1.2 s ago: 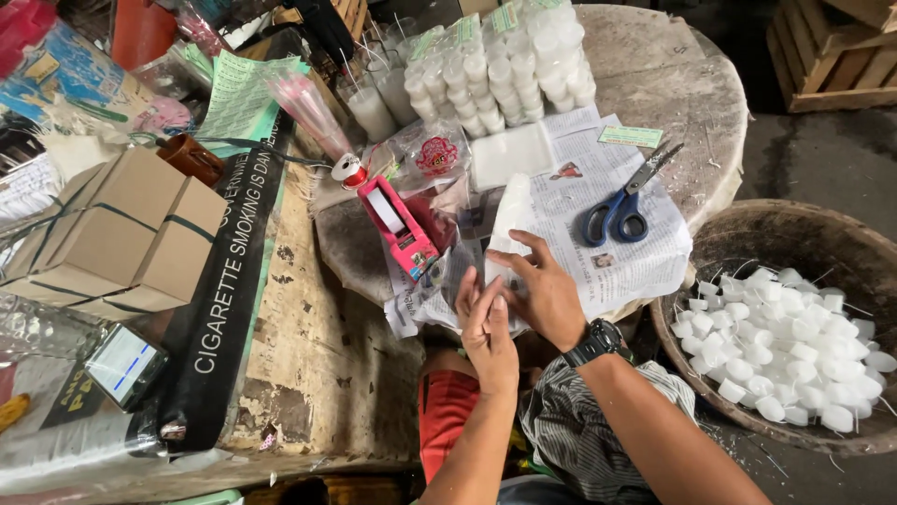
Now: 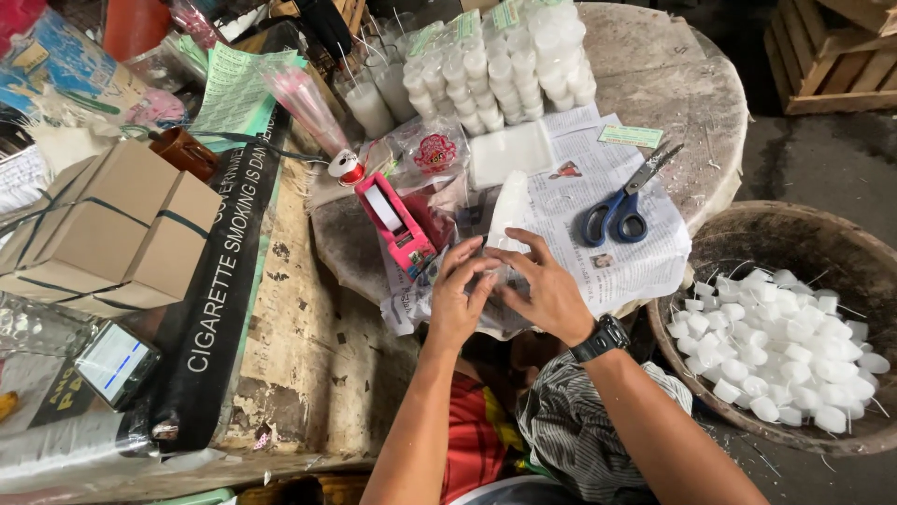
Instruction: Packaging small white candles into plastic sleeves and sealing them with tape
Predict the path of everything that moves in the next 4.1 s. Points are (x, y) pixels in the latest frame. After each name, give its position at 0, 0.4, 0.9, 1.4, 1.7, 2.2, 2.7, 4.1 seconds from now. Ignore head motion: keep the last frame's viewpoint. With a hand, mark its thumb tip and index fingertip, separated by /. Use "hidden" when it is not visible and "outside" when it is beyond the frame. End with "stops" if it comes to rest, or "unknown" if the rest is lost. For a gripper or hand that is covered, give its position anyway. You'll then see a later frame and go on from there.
plastic sleeve of small white candles: (507, 220) (510, 220) (506, 225) (505, 228) (504, 231) (521, 248) (491, 254) (502, 249)
left hand: (493, 273)/(498, 262) (494, 262)/(494, 258) (492, 250)/(478, 245) (492, 277)/(490, 252) (492, 284)/(490, 255) (512, 313)/(486, 267) (533, 300)/(527, 285) (372, 241)/(373, 237)
right hand: (496, 290)/(493, 256) (497, 279)/(491, 250) (492, 279)/(513, 247) (498, 283)/(497, 258) (499, 288)/(493, 257) (552, 312)/(552, 277) (536, 316)/(543, 279) (509, 305)/(523, 277)

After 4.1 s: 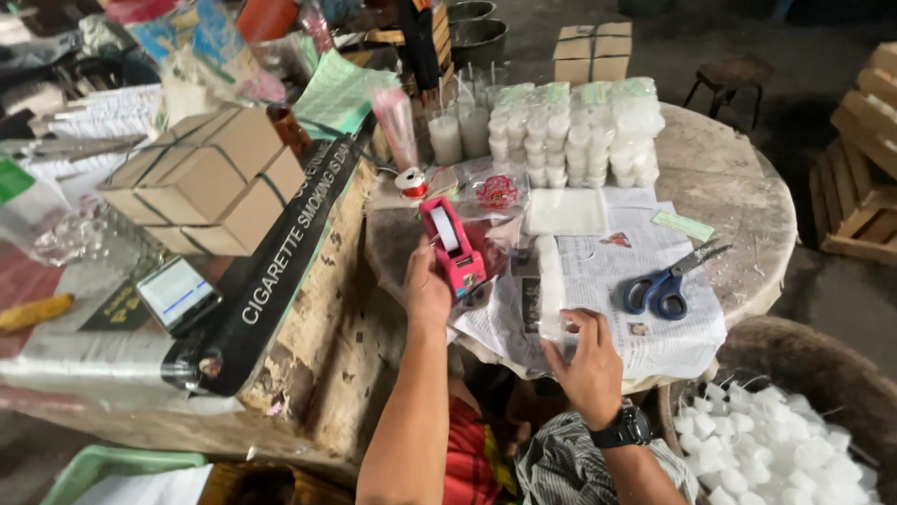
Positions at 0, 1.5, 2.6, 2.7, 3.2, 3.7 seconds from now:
left hand: (425, 249)/(427, 246) (519, 331)/(526, 335) (534, 311)/(541, 315) (543, 312)/(542, 313) (558, 311)/(546, 313) (535, 304)/(530, 305)

